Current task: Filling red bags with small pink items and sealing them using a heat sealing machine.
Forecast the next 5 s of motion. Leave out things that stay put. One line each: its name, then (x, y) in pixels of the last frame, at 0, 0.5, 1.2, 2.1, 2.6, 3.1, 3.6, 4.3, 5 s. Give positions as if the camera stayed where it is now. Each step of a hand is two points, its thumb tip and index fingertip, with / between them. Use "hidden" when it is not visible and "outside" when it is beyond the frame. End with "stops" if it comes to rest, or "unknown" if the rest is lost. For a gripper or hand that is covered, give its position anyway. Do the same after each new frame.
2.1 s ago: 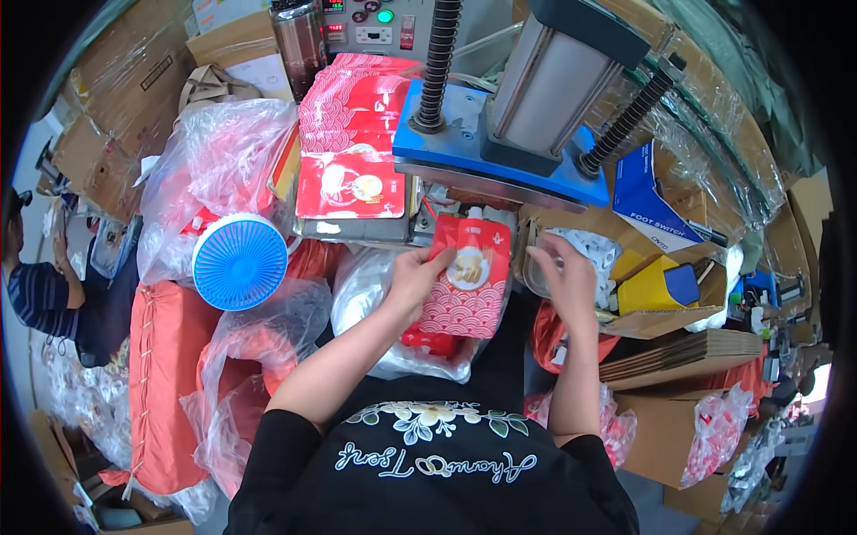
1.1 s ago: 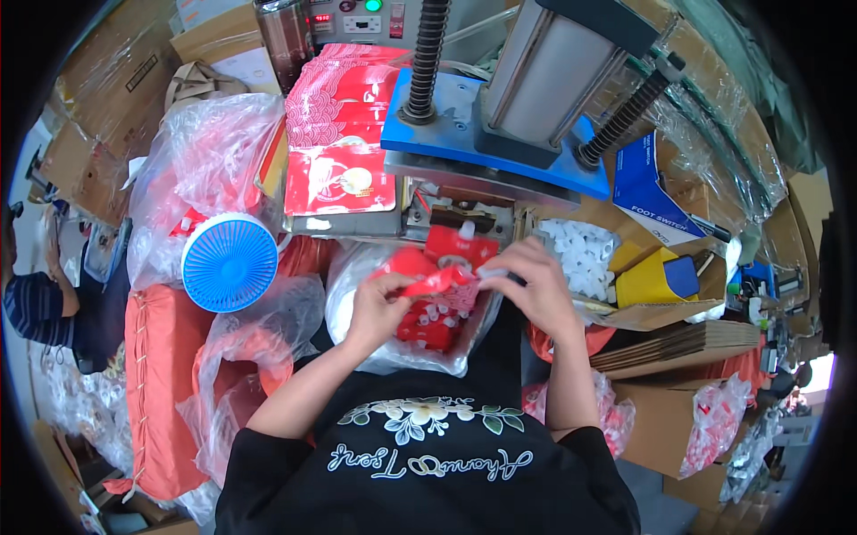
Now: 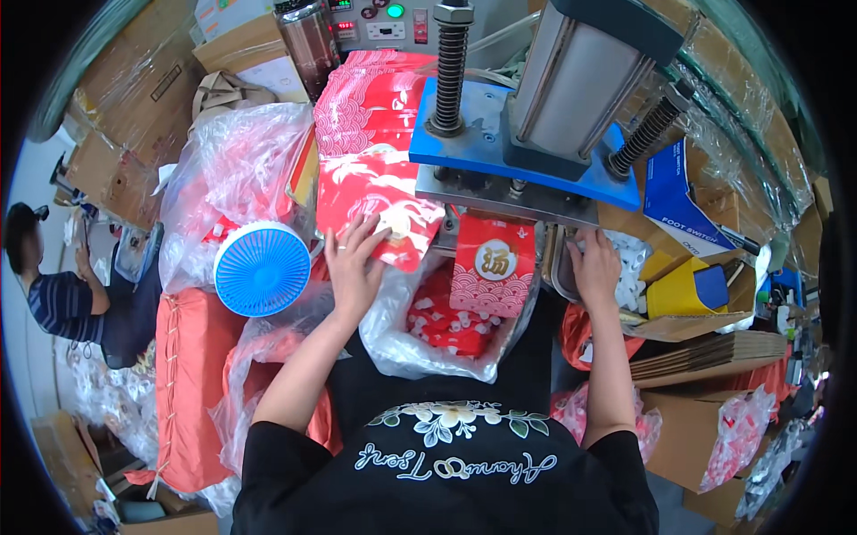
red printed pouch: (382, 217) (464, 298) (492, 274) (486, 268) hidden hidden hidden hidden hidden
red printed pouch: hidden (368, 188) (368, 188) (416, 263) (489, 276) (492, 264) (492, 264) hidden hidden
red printed pouch: hidden hidden hidden (367, 189) (367, 189) (370, 186) (451, 263) (478, 310) (491, 253)
white plastic spout: hidden (509, 295) (501, 210) hidden hidden hidden hidden hidden hidden
white plastic spout: hidden hidden hidden (527, 268) (500, 211) hidden hidden hidden hidden
white plastic spout: hidden hidden hidden hidden hidden (573, 266) (551, 270) (509, 278) hidden
left hand: (388, 253)/(383, 229) (441, 307)/(449, 296) (485, 254)/(489, 260) (420, 288)/(424, 277) (477, 255)/(480, 262) (410, 234)/(383, 192) (434, 282)/(434, 275) (473, 307)/(473, 309) (433, 209)/(415, 191)
right hand: (576, 247)/(583, 235) (518, 290)/(519, 276) (567, 255)/(577, 233) (533, 276)/(531, 260) (576, 258)/(583, 240) (569, 274)/(577, 261) (577, 270)/(581, 257) (496, 293)/(501, 272) (569, 301)/(569, 278)

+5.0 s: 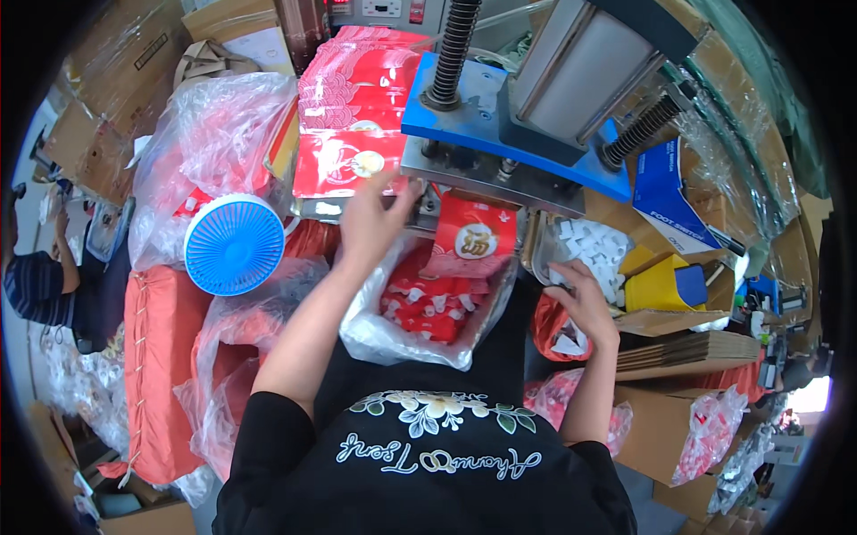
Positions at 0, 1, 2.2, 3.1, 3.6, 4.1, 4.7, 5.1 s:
red printed pouch: (348, 162) (464, 272) (465, 241) hidden hidden hidden hidden hidden
red printed pouch: hidden (354, 166) (427, 284) (444, 252) (454, 290) stops
red printed pouch: hidden hidden (346, 169) (346, 169) (346, 169) (346, 169) (346, 169) (371, 181)
white plastic spout: (556, 276) (485, 215) (476, 208) hidden hidden hidden hidden hidden
left hand: (417, 190)/(399, 172) (453, 255)/(453, 259) (423, 290)/(423, 286) (406, 226)/(408, 227) (331, 296)/(331, 278) (297, 287)/(302, 288) (318, 234)/(315, 222) (375, 235)/(359, 192)
right hand: (550, 290)/(552, 266) (523, 261)/(534, 230) (513, 274)/(514, 262) (545, 236)/(552, 224) (413, 333)/(411, 309) (419, 343)/(424, 340) (554, 243)/(563, 232) (534, 247)/(540, 231)

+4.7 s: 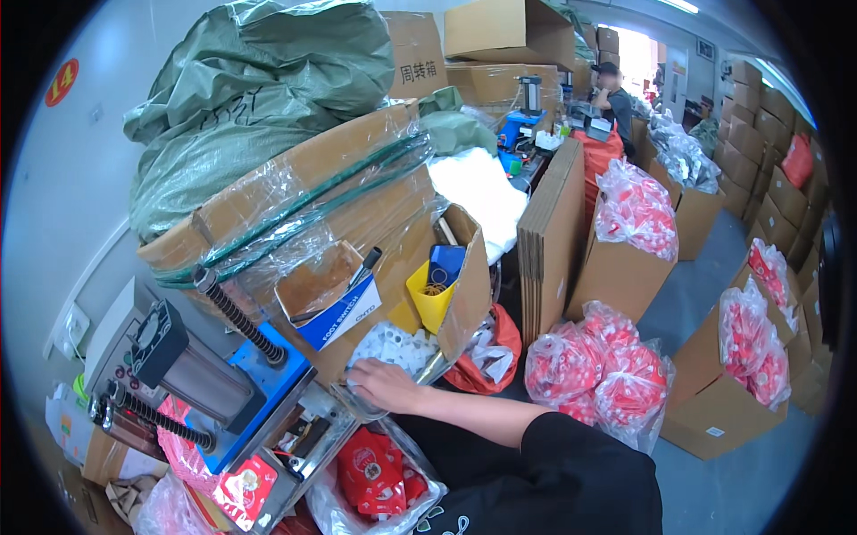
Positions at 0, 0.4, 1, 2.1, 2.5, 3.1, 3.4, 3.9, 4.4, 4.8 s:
red printed pouch: (245, 490) (253, 492) (246, 494) (309, 490) (316, 472) (338, 456) (338, 456) hidden hidden hidden
red printed pouch: hidden hidden hidden (236, 499) (236, 499) (245, 491) (249, 491) (338, 493) (315, 474) (303, 472)
white plastic spout: hidden hidden hidden hidden hidden hidden hidden (330, 468) (288, 436) (291, 441)
left hand: outside/(275, 530) (298, 506)/(262, 498) (272, 511)/(264, 507) (335, 474)/(344, 475) (306, 474)/(312, 470) (274, 508)/(260, 501) (282, 519)/(279, 514) (359, 493)/(357, 491) (318, 455)/(329, 454) (289, 485)/(246, 480)
right hand: (356, 390)/(351, 378) (361, 400)/(350, 390) (371, 415)/(355, 404) (354, 441)/(339, 428) (378, 395)/(373, 386) (368, 393)/(367, 386) (386, 383)/(379, 383) (349, 461)/(344, 449) (363, 386)/(358, 375) (373, 383)/(357, 376)

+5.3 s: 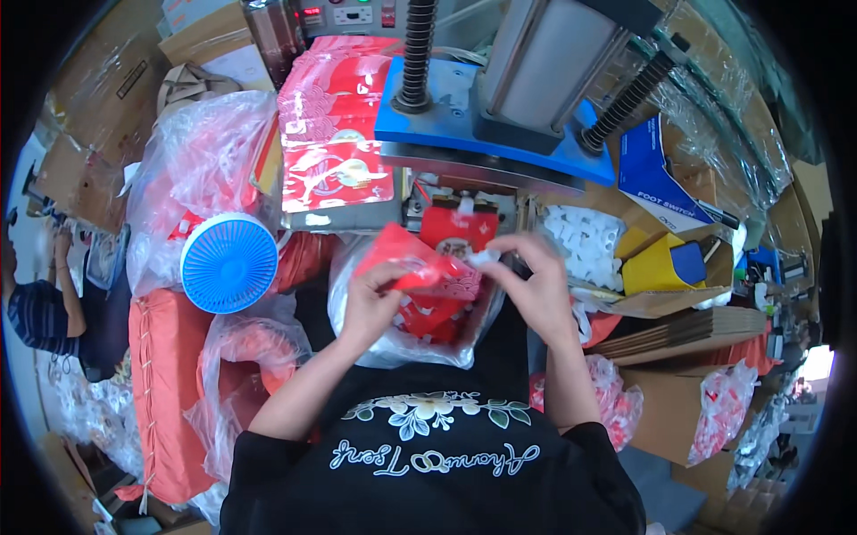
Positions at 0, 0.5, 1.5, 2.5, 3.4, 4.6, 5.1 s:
red printed pouch: (412, 263) (466, 261) (459, 242) hidden hidden hidden hidden
red printed pouch: (337, 177) (337, 177) (425, 273) (467, 242) hidden hidden hidden
red printed pouch: hidden hidden (336, 152) (341, 152) (454, 282) (440, 281) (440, 281)
red printed pouch: hidden hidden hidden hidden (339, 141) (424, 262) (367, 196)
white plastic spout: (483, 257) (472, 195) (467, 211) hidden hidden hidden hidden
left hand: (407, 289)/(413, 276) (452, 233)/(456, 241) (429, 290)/(428, 284) (371, 195)/(349, 158) (442, 276)/(440, 279) (397, 237)/(406, 226) (300, 152)/(282, 142)
right hand: (488, 265)/(495, 251) (556, 247)/(566, 232) (484, 275)/(487, 263) (550, 240)/(547, 221) (488, 256)/(496, 220) (448, 323)/(446, 314) (450, 328)/(448, 320)

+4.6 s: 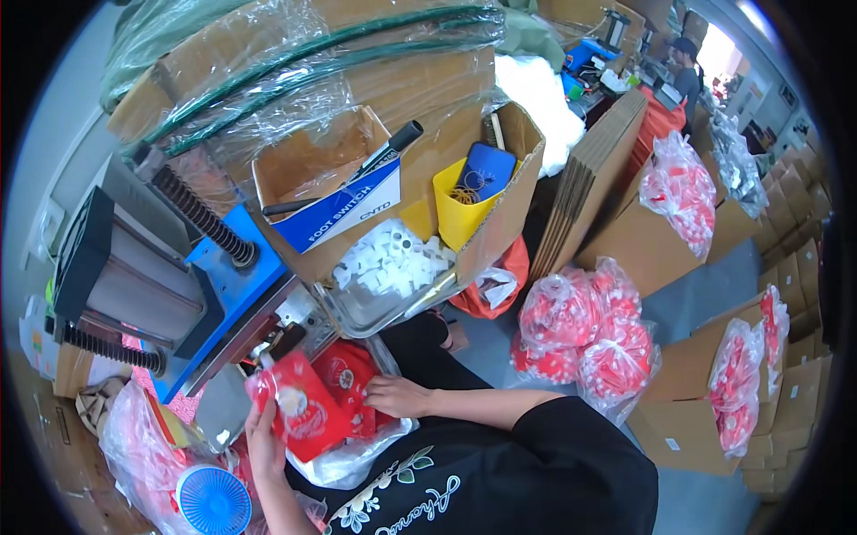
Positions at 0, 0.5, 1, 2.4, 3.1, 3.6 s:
red printed pouch: (297, 404) (224, 402) stops
clear plastic bag of red pouches: (341, 415) (341, 415) (344, 415) (359, 411) (354, 414) (350, 423)
left hand: (269, 403)/(269, 389) (178, 402)/(167, 400) (297, 457)/(291, 451) (277, 491)/(286, 479) (262, 473)/(262, 455) (344, 429)/(328, 406)
right hand: (376, 407)/(369, 402) (382, 408)/(375, 404) (380, 333)/(388, 323) (455, 359)/(454, 357) (459, 355)/(458, 364) (400, 390)/(391, 390)

